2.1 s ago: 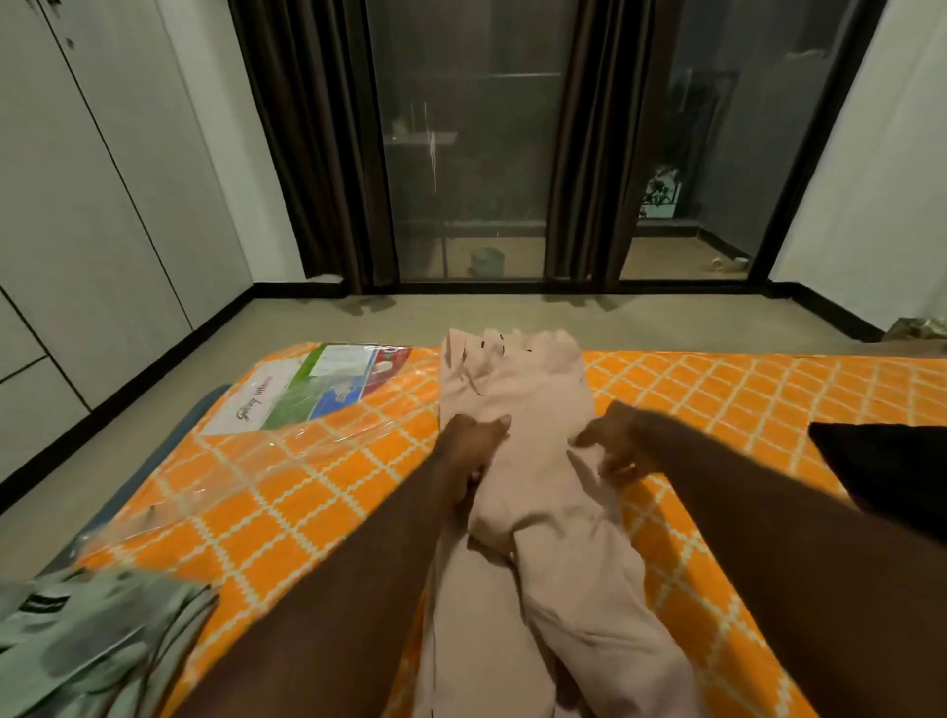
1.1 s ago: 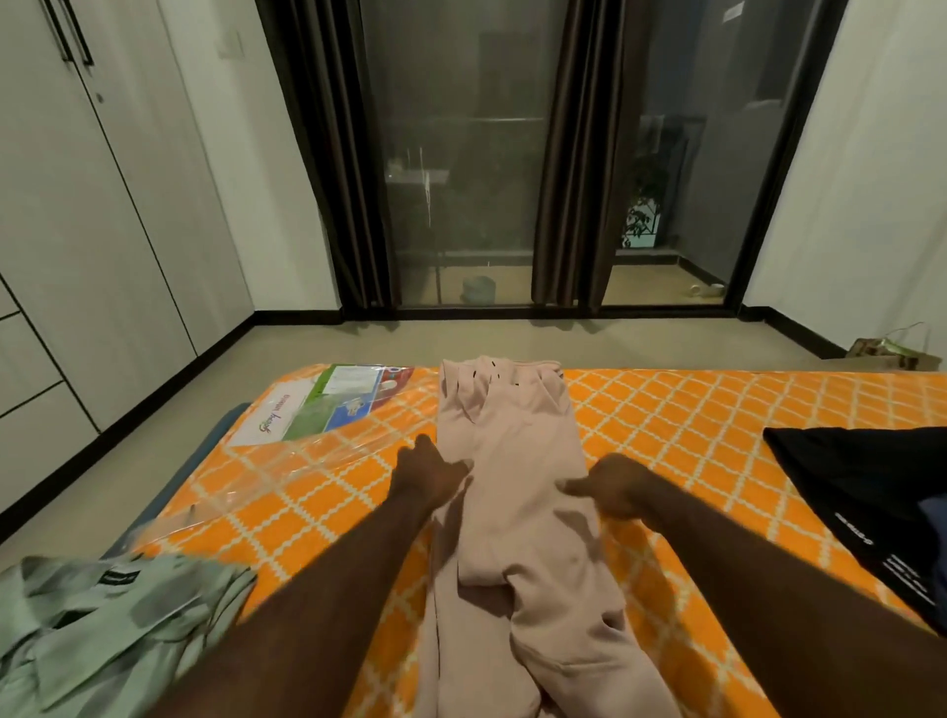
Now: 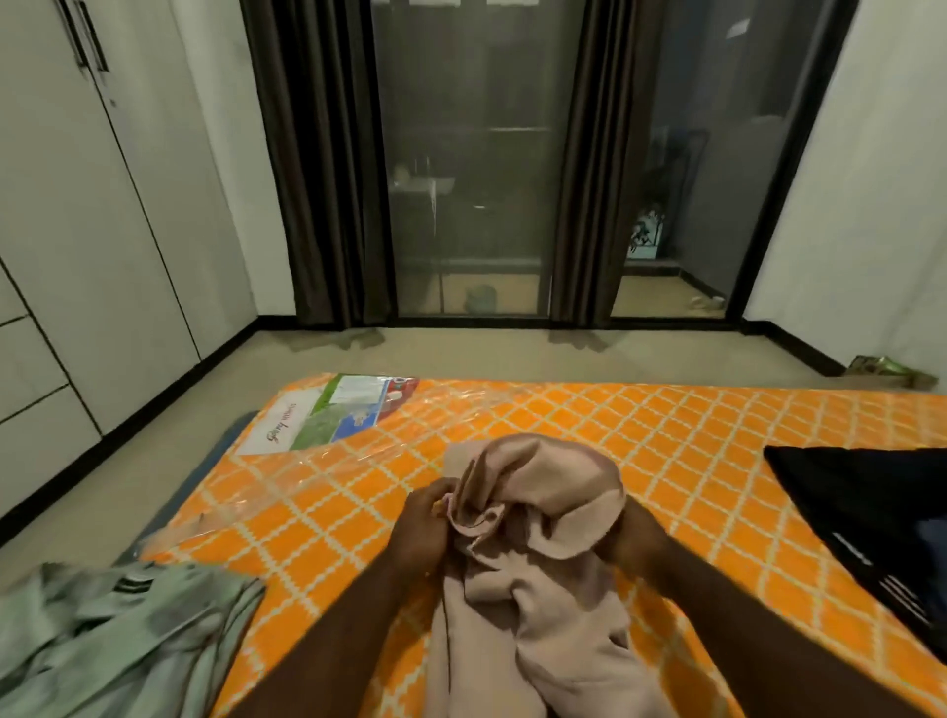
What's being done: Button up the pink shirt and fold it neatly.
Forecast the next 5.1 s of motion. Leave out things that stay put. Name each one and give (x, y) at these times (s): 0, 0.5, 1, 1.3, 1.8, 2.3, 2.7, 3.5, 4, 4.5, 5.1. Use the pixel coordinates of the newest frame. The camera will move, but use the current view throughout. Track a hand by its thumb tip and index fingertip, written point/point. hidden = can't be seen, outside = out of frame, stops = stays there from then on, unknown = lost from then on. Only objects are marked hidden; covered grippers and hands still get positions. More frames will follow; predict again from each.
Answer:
pink button-up shirt: (530, 570) (535, 567) (533, 577) (530, 585) (548, 572) (533, 549) (526, 538) (524, 573) (529, 658) (536, 674) (539, 670)
left hand: (473, 507)/(482, 497) (472, 430)/(495, 457) (506, 499)/(494, 503) (522, 571)/(510, 572) (545, 556)/(548, 546) (552, 573)/(549, 558) (510, 558)/(512, 518) (522, 561)/(519, 517) (478, 642)/(492, 578) outside/(478, 666) outside/(470, 638)
right hand: (589, 537)/(581, 513) (613, 457)/(573, 471) (562, 476)/(563, 499) (541, 515)/(531, 473) (563, 530)/(595, 535) (551, 528)/(548, 520) (562, 557)/(528, 554) (529, 556)/(528, 509) (528, 610)/(518, 556) outside/(564, 650) outside/(596, 664)

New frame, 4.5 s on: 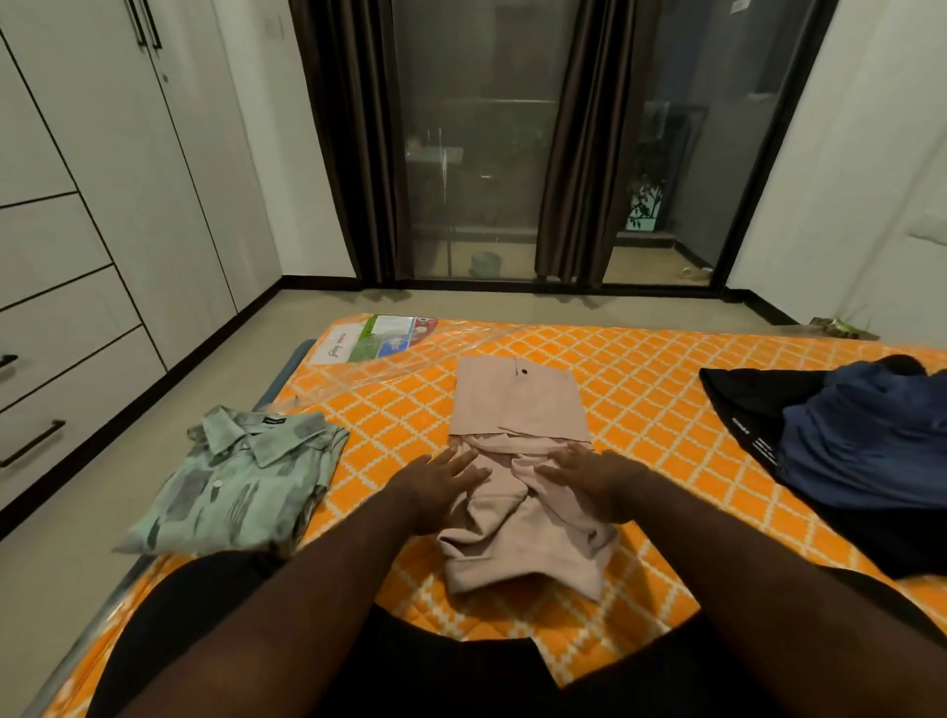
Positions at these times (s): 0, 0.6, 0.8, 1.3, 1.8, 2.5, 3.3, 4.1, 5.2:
pink button-up shirt: (521, 471) (523, 474) (522, 473) (522, 465) (523, 459) (517, 435) (524, 426) (520, 440) (516, 446)
left hand: (460, 508)/(487, 466) (469, 505)/(482, 457) (473, 518)/(484, 460) (481, 508)/(487, 457) (472, 500)/(487, 479) (466, 410)/(464, 441) (498, 400)/(472, 379) (478, 416)/(456, 379) (484, 429)/(450, 426)
right hand: (577, 500)/(539, 463) (621, 546)/(558, 474) (612, 545)/(557, 475) (576, 493)/(554, 469) (600, 469)/(561, 469) (568, 442)/(569, 454) (562, 391)/(563, 379) (568, 418)/(585, 405) (545, 432)/(587, 444)

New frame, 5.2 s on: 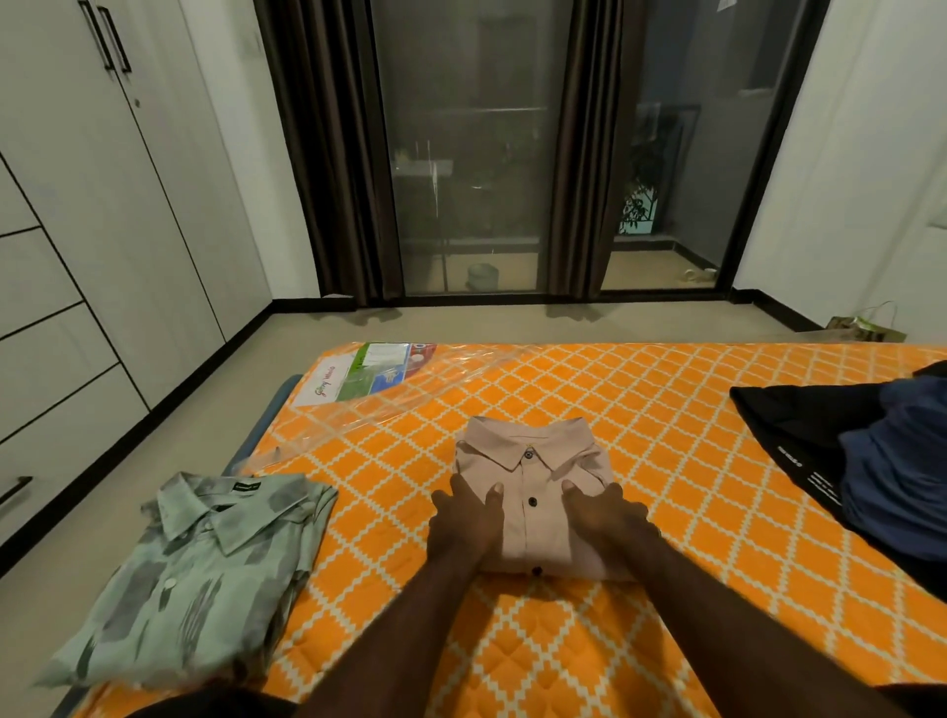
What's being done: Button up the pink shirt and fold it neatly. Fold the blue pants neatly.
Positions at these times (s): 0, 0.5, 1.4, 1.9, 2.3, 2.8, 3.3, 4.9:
pink button-up shirt: (534, 499) (534, 492) (525, 484) (351, 472) (173, 555) (181, 579) (229, 499) (315, 406)
green patterned shirt: (200, 580) (200, 580) (200, 580) (200, 580) (200, 580) (200, 580) (231, 593) (321, 465)
left hand: (496, 483)/(455, 478) (501, 476)/(473, 479) (487, 486)/(453, 447) (302, 477)/(301, 404) (120, 564)/(82, 484) (148, 536)/(170, 563) (204, 467)/(208, 482) (639, 498)/(598, 483)
right hand: (567, 481)/(617, 489) (567, 481)/(585, 496) (555, 477)/(541, 481) (388, 486)/(416, 434) (213, 559)/(256, 501) (230, 517)/(255, 528) (273, 471)/(282, 456) (615, 467)/(640, 426)

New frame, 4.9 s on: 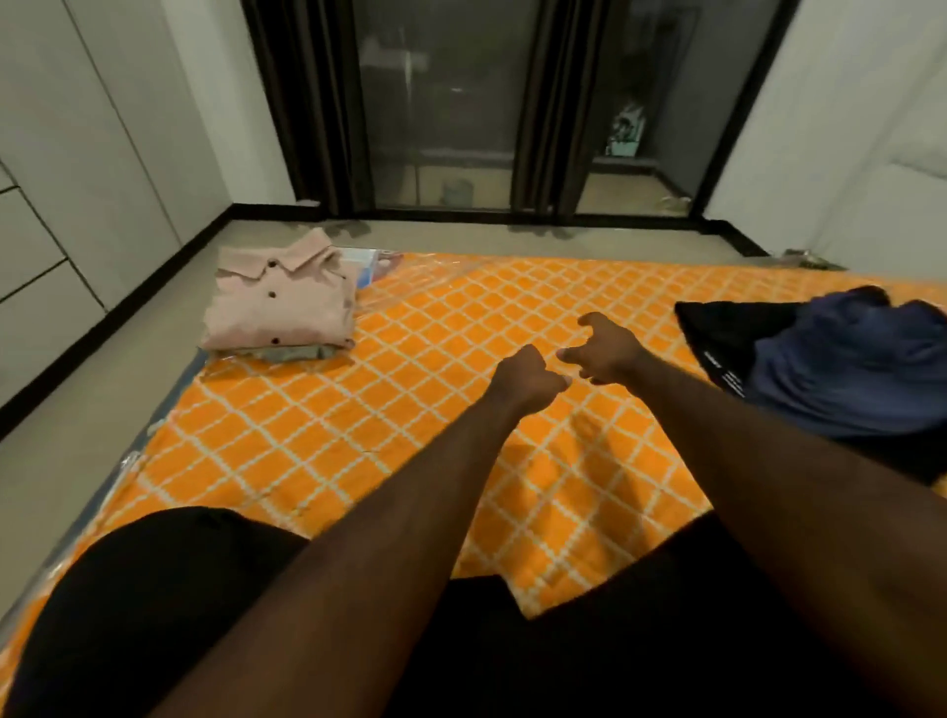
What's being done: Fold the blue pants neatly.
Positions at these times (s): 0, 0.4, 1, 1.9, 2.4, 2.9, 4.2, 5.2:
blue pants: (855, 363) (855, 363) (855, 359) (638, 373) (619, 370) (627, 367) (641, 373) (636, 377)
left hand: (571, 376)/(539, 368) (678, 390)/(654, 381) (657, 402)/(624, 387) (455, 400)/(447, 387) (487, 418)/(487, 386) (483, 428)/(472, 405) (496, 423)/(470, 436) (501, 451)/(486, 445)
right hand: (555, 353)/(581, 321) (692, 384)/(729, 375) (714, 378)/(726, 376) (500, 403)/(497, 402) (509, 410)/(514, 403) (513, 399)/(505, 398) (604, 379)/(630, 363) (588, 344)/(628, 382)

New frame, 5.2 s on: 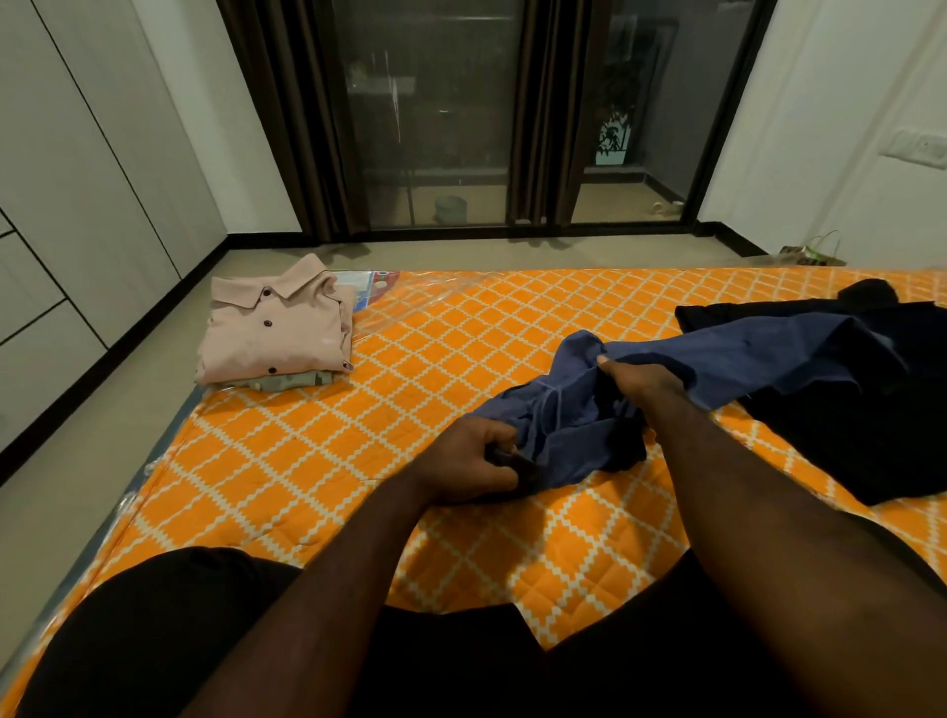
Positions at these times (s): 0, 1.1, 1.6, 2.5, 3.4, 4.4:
blue pants: (644, 388) (652, 382) (632, 381) (636, 383) (589, 404) outside
left hand: (509, 472)/(493, 468) (481, 436)/(492, 418) (475, 423)/(481, 402) (457, 405)/(458, 381) (443, 378)/(422, 366) unknown
right hand: (592, 355)/(636, 392) (601, 354)/(615, 363) (490, 402)/(480, 403) (521, 398)/(508, 356) (557, 404)/(541, 351) unknown

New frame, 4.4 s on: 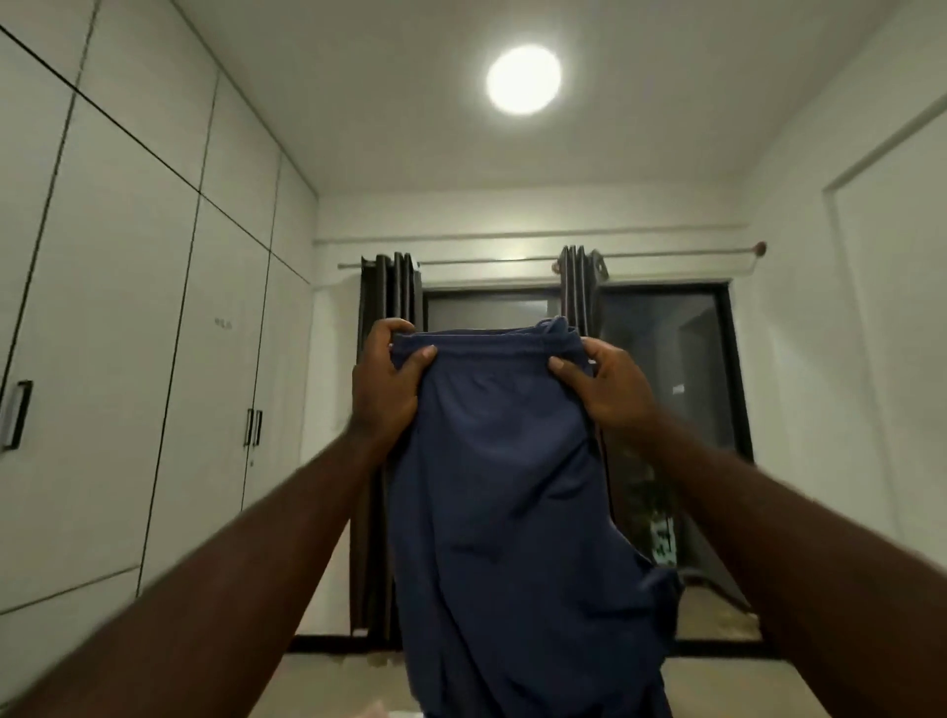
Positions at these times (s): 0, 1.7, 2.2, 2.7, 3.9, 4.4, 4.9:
blue pants: (511, 533) hidden hidden outside outside outside outside

